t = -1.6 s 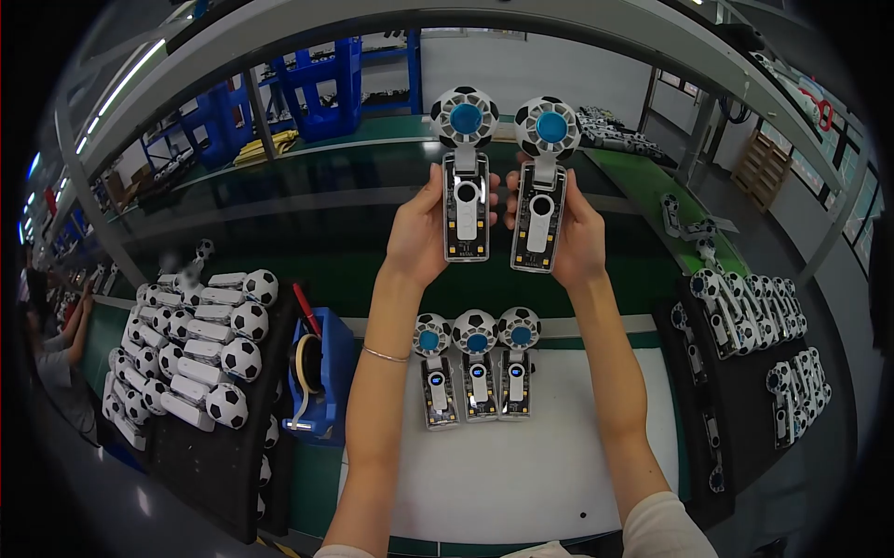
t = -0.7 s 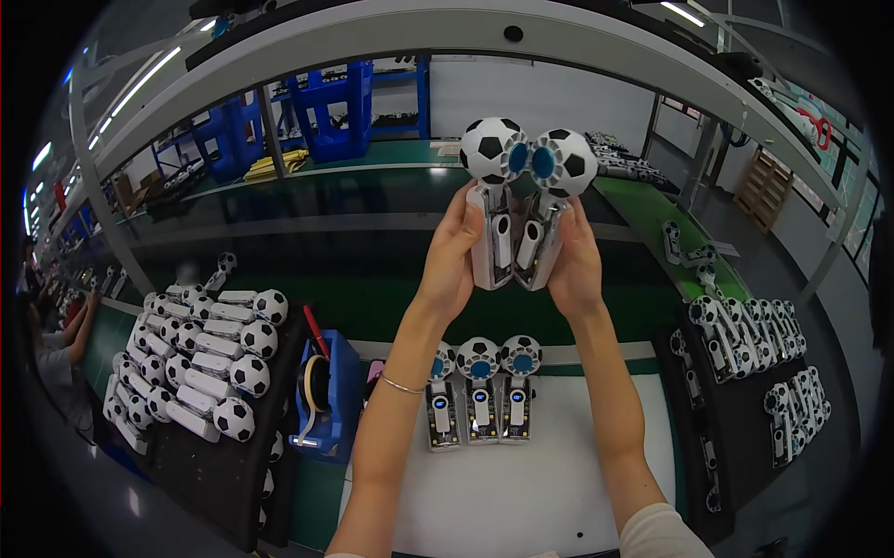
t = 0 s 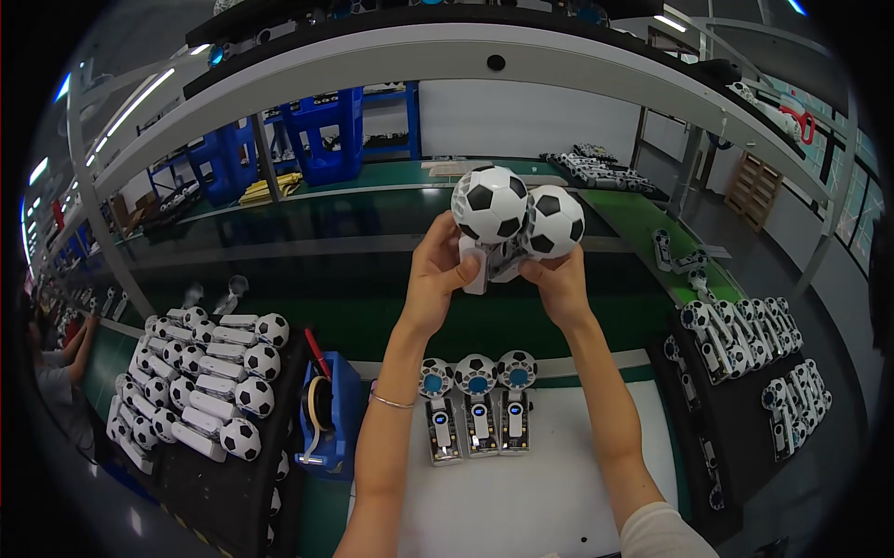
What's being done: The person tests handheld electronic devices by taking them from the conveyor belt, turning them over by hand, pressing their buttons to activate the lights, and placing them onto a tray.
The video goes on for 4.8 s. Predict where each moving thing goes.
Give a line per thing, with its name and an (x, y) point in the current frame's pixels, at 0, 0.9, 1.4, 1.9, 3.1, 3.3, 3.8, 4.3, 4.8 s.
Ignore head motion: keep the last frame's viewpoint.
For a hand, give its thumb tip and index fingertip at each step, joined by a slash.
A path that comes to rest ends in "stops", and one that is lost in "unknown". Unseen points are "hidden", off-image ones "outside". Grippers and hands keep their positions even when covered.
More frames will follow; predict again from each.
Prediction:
soccer-ball handheld fan with blue center: (486, 230) (509, 271) (605, 368) (598, 430) (653, 433) (753, 408) (762, 427) (746, 445) (746, 445)
soccer-ball handheld fan with blue center: (542, 237) (590, 270) (637, 367) (630, 441) (656, 429) (757, 407) (770, 424) (735, 439) hidden
left hand: (485, 254)/(473, 206) (458, 224)/(518, 249) (626, 369)/(622, 317) (590, 435)/(624, 392) (551, 369)/(551, 325) (507, 342)/(502, 294) (462, 321)/(448, 281) (449, 315)/(428, 277) (491, 346)/(497, 315)
right hand: (520, 262)/(534, 217) (609, 224)/(540, 238) (634, 324)/(627, 317) (620, 458)/(644, 423) (641, 447)/(662, 427) (739, 421)/(752, 420) (752, 450)/(773, 441) (623, 452)/(632, 409) (539, 322)/(537, 281)

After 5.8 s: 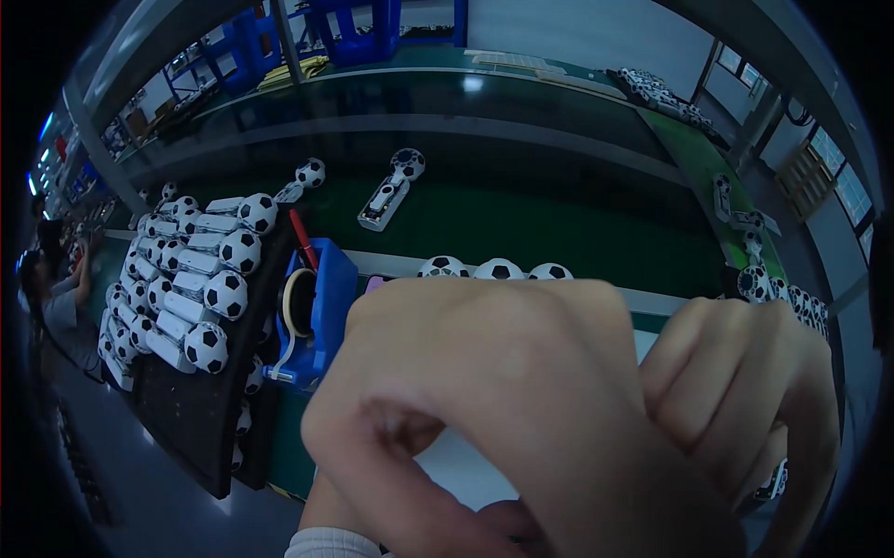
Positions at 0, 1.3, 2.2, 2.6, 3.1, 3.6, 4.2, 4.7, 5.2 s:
soccer-ball handheld fan with blue center: (298, 184) (298, 184) hidden hidden (373, 187) (440, 138) (456, 50) (470, 50) (485, 40)
soccer-ball handheld fan with blue center: (391, 191) (391, 191) (391, 191) (391, 191) (462, 182) (483, 125) hidden hidden hidden

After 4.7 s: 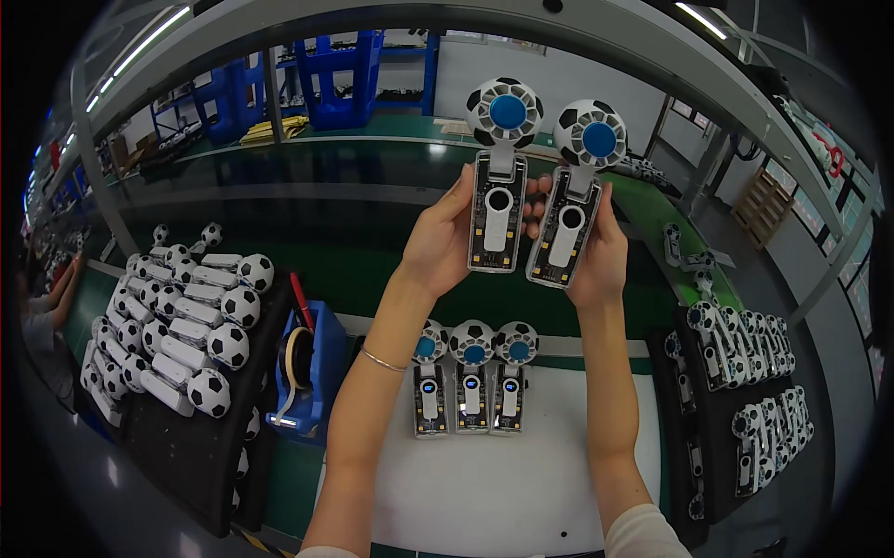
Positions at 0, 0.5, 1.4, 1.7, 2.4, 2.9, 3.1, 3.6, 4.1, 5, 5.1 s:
soccer-ball handheld fan with blue center: (500, 179) (514, 176) (514, 207) (501, 220) (570, 323) (601, 430) (596, 424) (600, 419) (597, 417) stops
soccer-ball handheld fan with blue center: (577, 195) (580, 183) (597, 206) (609, 215) (640, 325) (679, 379) (715, 402) (764, 438) (737, 458) stops
left hand: (459, 166)/(519, 171) (523, 195)/(509, 151) (515, 228)/(526, 181) (494, 180)/(561, 178) (634, 328)/(626, 280) (601, 451)/(644, 410) (598, 442)/(633, 396) (606, 433)/(628, 382) (610, 435)/(623, 382) (619, 426)/(621, 375) (616, 423)/(616, 372)
right hand: (614, 187)/(556, 174) (604, 188)/(576, 163) (608, 235)/(581, 179) (633, 194)/(587, 165) (646, 304)/(619, 302) (674, 374)/(674, 359) (715, 393)/(720, 375) (768, 440)/(799, 433) (726, 491)/(759, 482) outside outside

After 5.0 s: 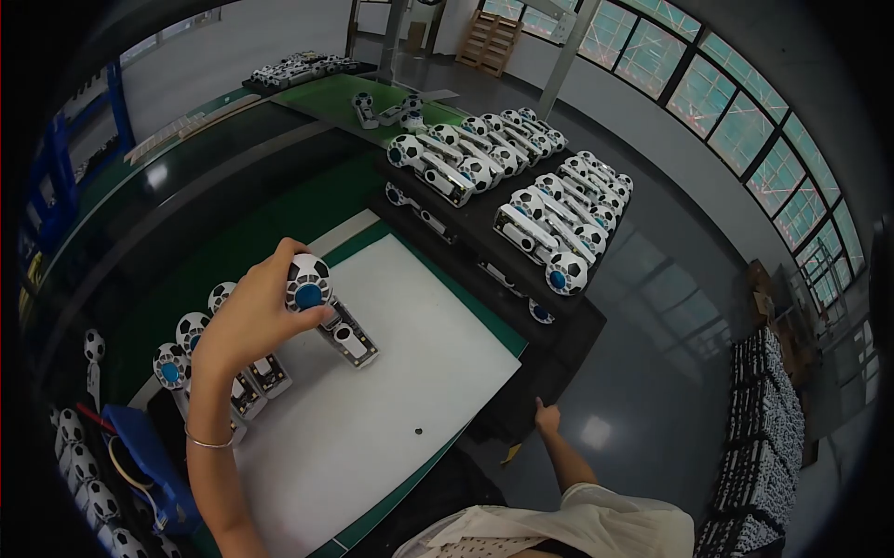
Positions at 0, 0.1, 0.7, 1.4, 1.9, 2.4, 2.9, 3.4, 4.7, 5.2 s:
soccer-ball handheld fan with blue center: (331, 314) (329, 312) (318, 316) (320, 319) (319, 316) (322, 317) (320, 333) (177, 208) (166, 166) (166, 160)
black rectangular tray: (538, 384) (547, 373) (745, 218) (544, 183) (530, 179) (527, 174) (510, 170) stops
soccer-ball handheld fan with silver center: (94, 365) (94, 365) (94, 365) (94, 365) (94, 365) (94, 365) (94, 365) (94, 365) (64, 208) (59, 202)
left hand: (331, 314)/(303, 266) (327, 314)/(298, 266) (316, 319)/(288, 274) (319, 321)/(288, 269) (318, 317)/(287, 273) (317, 315)/(286, 267) (315, 332)/(298, 270) (141, 227)/(132, 206) (70, 222)/(100, 179) (81, 213)/(124, 177)
right hand: (541, 399)/(551, 409) (557, 385)/(560, 396) (716, 297)/(724, 311) (633, 239)/(622, 242) (618, 231)/(603, 237) (611, 229)/(606, 255) (470, 242)/(470, 234) (172, 186)/(169, 207) (184, 128)/(144, 155) (188, 122)/(145, 155)

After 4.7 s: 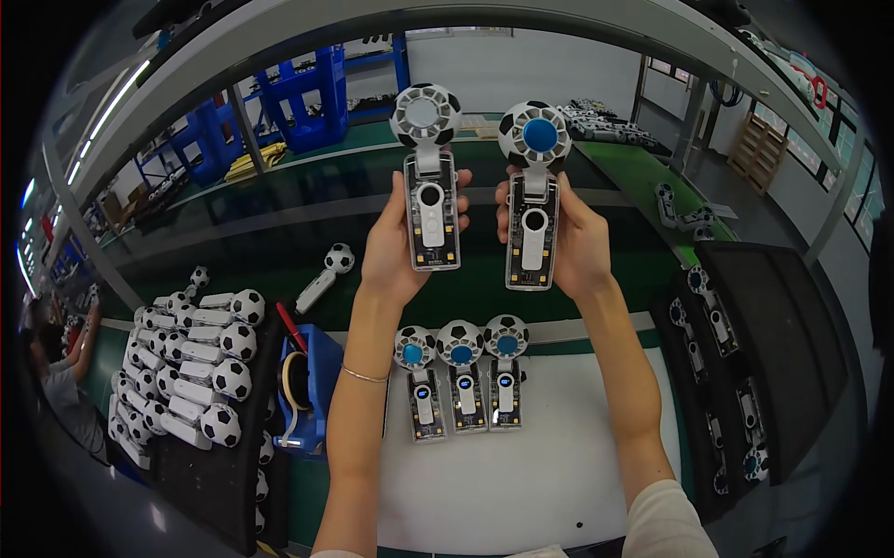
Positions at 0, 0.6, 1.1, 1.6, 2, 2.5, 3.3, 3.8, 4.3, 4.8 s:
soccer-ball handheld fan with blue center: (534, 198) (538, 195) (540, 171) (576, 206) (629, 205) (617, 402) (614, 420) (781, 323) (806, 250) (804, 266)
soccer-ball handheld fan with silver center: (429, 179) (458, 185) (469, 171) (471, 214) (565, 291) (597, 431) (601, 441) (792, 355) (808, 264) (806, 276)
left hand: (391, 175)/(446, 159) (418, 180)/(486, 180) (467, 197)/(456, 155) (441, 214)/(488, 187) (537, 265)/(590, 276) (596, 443)/(601, 434) (590, 397)/(606, 390) (632, 426)/(661, 411) (661, 435)/(672, 426) (660, 444)/(671, 436)
right hand: (565, 174)/(510, 171) (575, 173)/(521, 177) (547, 186)/(552, 157) (601, 213)/(550, 175) (631, 194)/(586, 196) (612, 411)/(627, 368) (586, 442)/(615, 432) (788, 340)/(787, 353) (800, 256)/(809, 261) (801, 269)/(806, 272)

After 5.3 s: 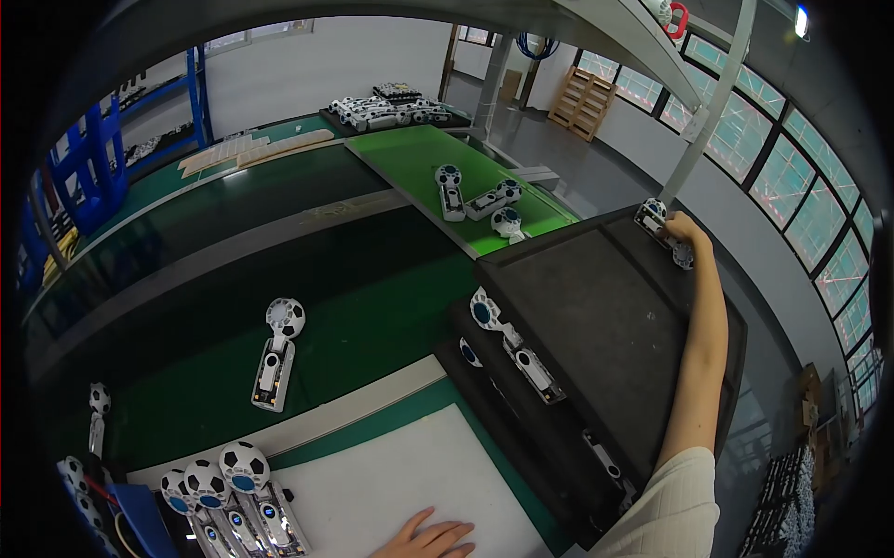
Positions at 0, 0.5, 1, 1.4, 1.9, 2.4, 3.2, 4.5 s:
soccer-ball handheld fan with silver center: (278, 353) (278, 353) (278, 353) (307, 356) (226, 362) (147, 366) (75, 435) hidden
soccer-ball handheld fan with blue center: (98, 418) (98, 418) (98, 418) (98, 418) (114, 439) (137, 406) hidden hidden
left hand: (485, 527)/(500, 514) (472, 537)/(486, 523) outside/(467, 548) outside (130, 403)/(109, 383) (149, 417)/(137, 405) (56, 385)/(64, 356) unknown
right hand: (659, 235)/(664, 229) (652, 230)/(659, 223) (604, 176)/(613, 152) (339, 326)/(362, 315) (249, 326)/(259, 322) (175, 284)/(181, 321) (111, 341)/(89, 341) (81, 451)/(73, 339)

